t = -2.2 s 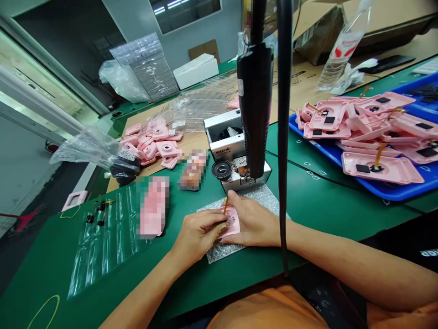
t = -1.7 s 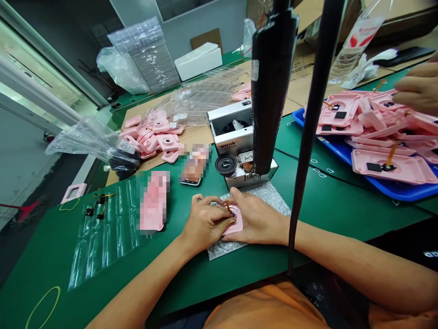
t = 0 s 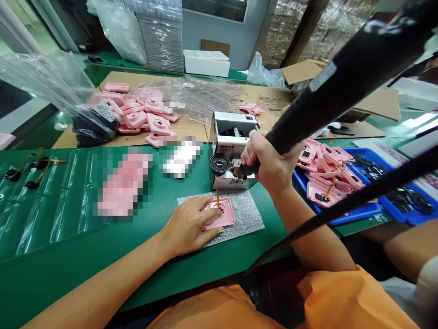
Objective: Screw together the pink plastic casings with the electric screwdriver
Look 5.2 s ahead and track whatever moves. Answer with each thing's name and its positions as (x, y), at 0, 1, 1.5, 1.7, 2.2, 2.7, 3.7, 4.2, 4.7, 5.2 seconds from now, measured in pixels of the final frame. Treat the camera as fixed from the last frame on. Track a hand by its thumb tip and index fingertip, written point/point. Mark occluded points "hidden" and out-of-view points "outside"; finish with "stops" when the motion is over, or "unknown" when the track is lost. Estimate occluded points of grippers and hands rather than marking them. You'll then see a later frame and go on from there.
black electric screwdriver: (328, 91) (269, 147) (266, 145) (312, 131) (301, 94) (264, 147) (260, 155) (260, 143) stops
left hand: (222, 228)/(221, 213) (223, 229)/(222, 211) (223, 229)/(222, 211) (222, 229)/(221, 212) (221, 228)/(221, 212) (226, 230)/(217, 206) (226, 230)/(216, 206) (218, 237)/(219, 208) (218, 229)/(223, 205) (195, 198)/(195, 181)
right hand: (241, 127)/(256, 153) (210, 178)/(230, 200) (214, 177)/(229, 198) (242, 148)/(256, 174) (232, 131)/(253, 155) (198, 182)/(221, 203) (193, 189)/(218, 203) (225, 200)/(241, 198) unknown

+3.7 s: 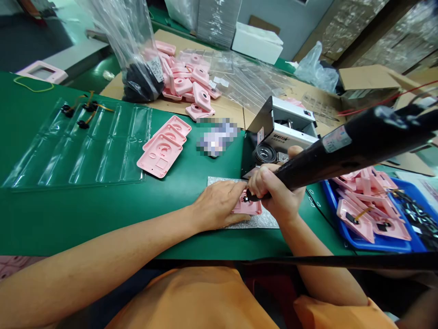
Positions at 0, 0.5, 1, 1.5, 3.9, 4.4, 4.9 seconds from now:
black electric screwdriver: (332, 154) (325, 143) stops
pink plastic casing: (159, 156) (159, 156) (159, 156) (159, 156) (207, 175) (225, 195) (238, 210)
black camera module with ribbon cable: hidden hidden hidden hidden (36, 118) (62, 117) (117, 100)
left hand: (252, 219)/(245, 194) (240, 223)/(250, 196) (243, 215)/(256, 195) (230, 180)/(233, 164) (186, 176)/(187, 171) (86, 114)/(81, 115) (122, 109)/(117, 108)
right hand: (259, 168)/(266, 191) (267, 190)/(281, 194) unknown

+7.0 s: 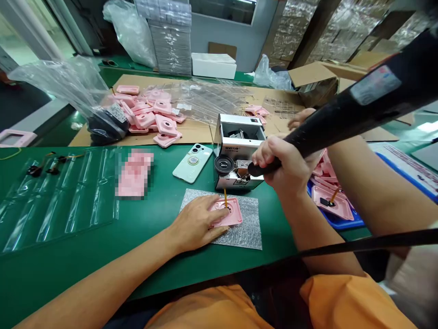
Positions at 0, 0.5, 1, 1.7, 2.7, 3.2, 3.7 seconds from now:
black electric screwdriver: (349, 111) (275, 144) (261, 162) (298, 148) (245, 166) (238, 169) (233, 164)
left hand: (226, 229)/(228, 212) (227, 229)/(229, 213) (228, 228)/(230, 212) (226, 229)/(228, 212) (228, 230)/(224, 198) stops
right hand: (263, 135)/(275, 161) (236, 164)/(253, 183) (225, 180)/(239, 198) (257, 137)/(270, 165) (211, 181)/(231, 202) (209, 186)/(225, 192) (208, 181)/(224, 185)

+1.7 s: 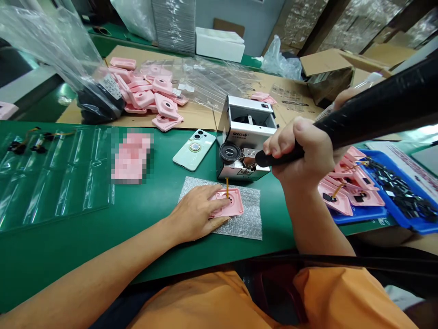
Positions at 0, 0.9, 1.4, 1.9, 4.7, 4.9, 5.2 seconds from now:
black electric screwdriver: (363, 119) (289, 141) (277, 146) (266, 142) (302, 163) stops
pink plastic casing: (129, 164) (129, 164) (129, 164) (129, 164) (209, 207) (208, 204) (206, 204)
black camera module with ribbon cable: hidden hidden hidden hidden (37, 133) (33, 137) (178, 192)
left hand: (228, 219)/(230, 202) (229, 220)/(227, 188) (231, 221)/(229, 187) (230, 220)/(227, 187) (42, 129)/(39, 130) (73, 139)/(66, 142) (184, 196)/(185, 195)
right hand: (280, 117)/(287, 153) (220, 168)/(239, 192) (217, 172)/(233, 180) (217, 166)/(232, 173) (215, 196)/(225, 203) (218, 196)/(227, 207) (221, 200)/(218, 201)

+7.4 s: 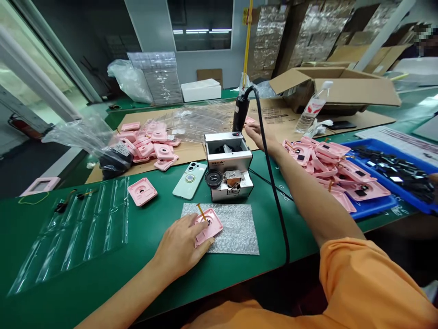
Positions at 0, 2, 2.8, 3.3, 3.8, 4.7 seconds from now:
black electric screwdriver: (240, 114) (249, 146) (213, 177) (227, 180) (239, 150) (208, 181)
pink plastic casing: (207, 228) (221, 223) stops
black camera module with ribbon cable: (207, 222) (222, 218) stops
left hand: (208, 237)/(207, 225) (225, 235)/(223, 221) (225, 235)/(227, 219) (225, 235)/(227, 220) (224, 236)/(224, 220) (226, 236)/(220, 212)
right hand: (245, 128)/(248, 126) (220, 149)/(243, 161) (199, 190)/(217, 174) (203, 196)/(221, 177) (229, 148)/(247, 131) (196, 197)/(210, 181)

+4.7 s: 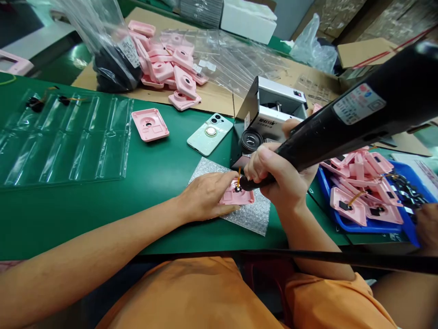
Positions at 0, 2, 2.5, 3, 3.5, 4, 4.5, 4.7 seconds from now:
black electric screwdriver: (339, 126) (340, 105) stops
pink plastic casing: (150, 124) (150, 124) (150, 124) (150, 124) (144, 120) (211, 187) (218, 220) (215, 208)
black camera module with ribbon cable: hidden (54, 96) (54, 96) (43, 85) (85, 138) (166, 186) (214, 194) (215, 204)
left hand: (238, 207)/(239, 181) (215, 210)/(228, 175) (101, 134)/(108, 130) (76, 97)/(68, 97) (97, 146)/(101, 144) (170, 190)/(161, 187) (220, 200)/(210, 198) (215, 207)/(215, 209)
right hand: (255, 151)/(278, 136) (340, 136)/(351, 138) unknown

